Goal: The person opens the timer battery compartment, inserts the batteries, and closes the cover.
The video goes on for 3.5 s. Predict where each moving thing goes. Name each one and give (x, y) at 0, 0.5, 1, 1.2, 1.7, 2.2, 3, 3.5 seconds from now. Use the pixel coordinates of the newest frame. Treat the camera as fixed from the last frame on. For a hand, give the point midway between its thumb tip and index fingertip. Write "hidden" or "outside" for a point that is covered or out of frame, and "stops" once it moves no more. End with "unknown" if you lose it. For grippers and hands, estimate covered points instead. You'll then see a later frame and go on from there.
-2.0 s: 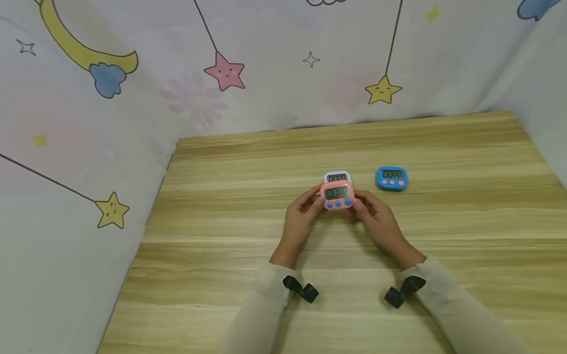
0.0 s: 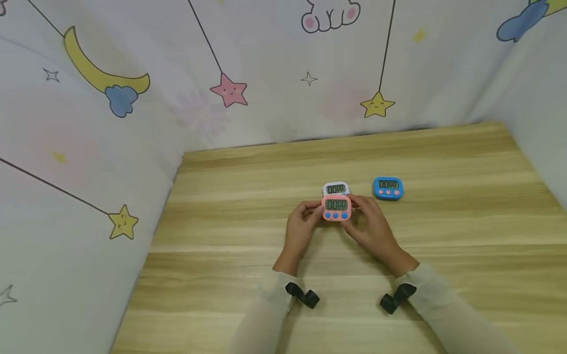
pink digital timer: (336, 207) (337, 205) (325, 195) (317, 192) (299, 194) (290, 195) stops
left hand: (318, 204) (317, 203) (305, 195) (298, 192) (282, 194) (276, 191) (270, 188) (289, 187)
right hand: (339, 208) (338, 207) (326, 197) (318, 194) (299, 195) (290, 198) (303, 187) (346, 182)

